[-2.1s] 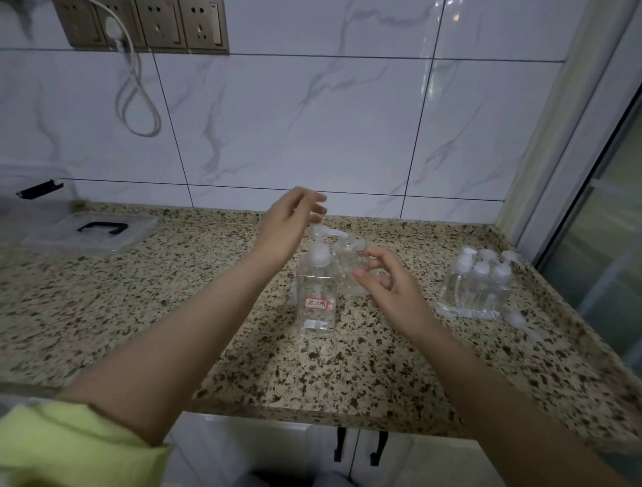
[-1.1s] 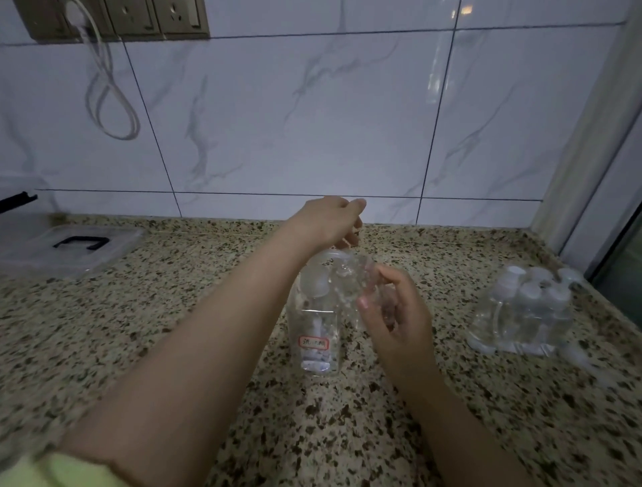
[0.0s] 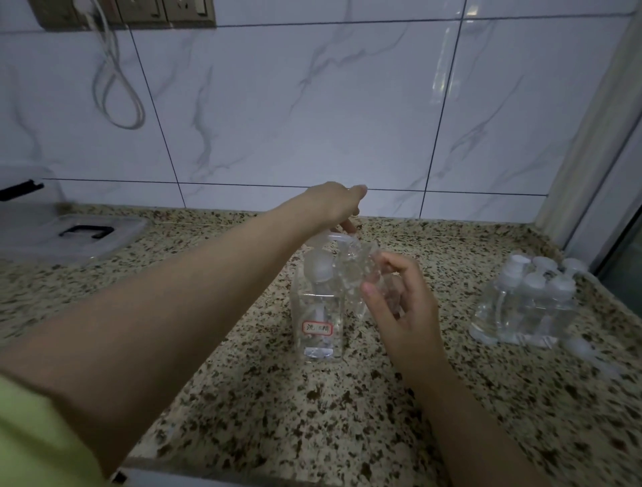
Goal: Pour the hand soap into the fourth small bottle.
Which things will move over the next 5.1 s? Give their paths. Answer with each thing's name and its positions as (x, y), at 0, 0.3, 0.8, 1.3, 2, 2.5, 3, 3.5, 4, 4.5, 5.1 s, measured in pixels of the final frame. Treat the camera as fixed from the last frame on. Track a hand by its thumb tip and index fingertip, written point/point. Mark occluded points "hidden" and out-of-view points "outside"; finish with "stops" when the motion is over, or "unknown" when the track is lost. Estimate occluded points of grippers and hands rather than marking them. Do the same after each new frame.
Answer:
left hand: (362, 184)/(357, 213) (359, 171)/(348, 202) (365, 185)/(350, 222) (364, 186)/(357, 229) (366, 186)/(357, 234) (367, 187)/(357, 236) (368, 188)/(357, 236) (369, 188)/(358, 237) (371, 187)/(358, 237) (373, 183)/(360, 235) (376, 185)/(361, 237)

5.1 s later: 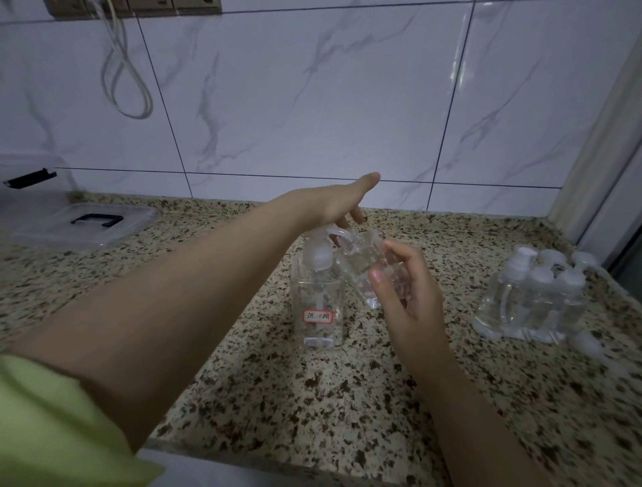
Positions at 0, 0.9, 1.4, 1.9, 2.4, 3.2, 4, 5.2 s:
small clear plastic bottle: (376, 267) (377, 267) (377, 268) (380, 267) (384, 271) (389, 273) stops
left hand: (379, 174)/(363, 227) (376, 173)/(362, 228) (376, 177)/(363, 232) (378, 177)/(371, 240) (382, 169)/(373, 233) (381, 173)/(368, 232) stops
right hand: (374, 269)/(375, 244) (375, 267)/(376, 242) (377, 270)/(375, 244) (378, 267)/(378, 242) (382, 268)/(386, 246) (387, 274)/(392, 250) stops

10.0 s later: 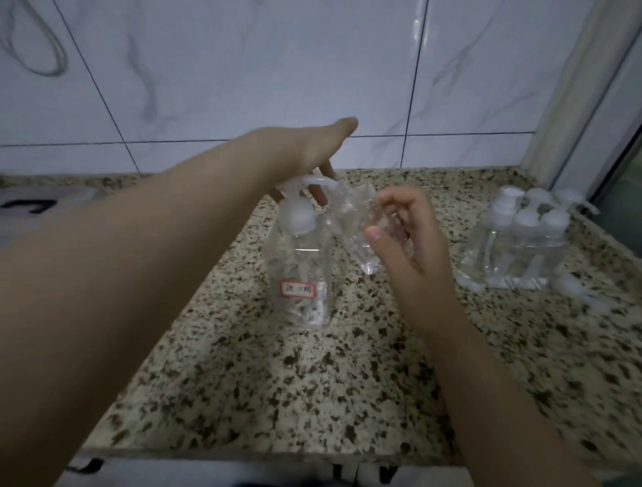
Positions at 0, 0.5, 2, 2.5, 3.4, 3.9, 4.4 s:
left hand: (356, 124)/(331, 185) (349, 109)/(340, 178) (345, 131)/(337, 188) (346, 128)/(337, 184) stops

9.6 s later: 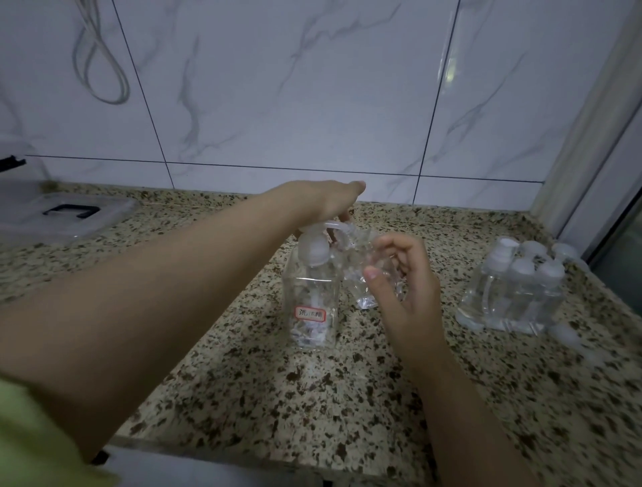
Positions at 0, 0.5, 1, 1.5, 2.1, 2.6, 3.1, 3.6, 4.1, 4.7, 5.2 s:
left hand: (360, 178)/(348, 222) (359, 176)/(348, 221) (358, 178)/(346, 222) (358, 178)/(345, 221) (358, 177)/(344, 210) stops

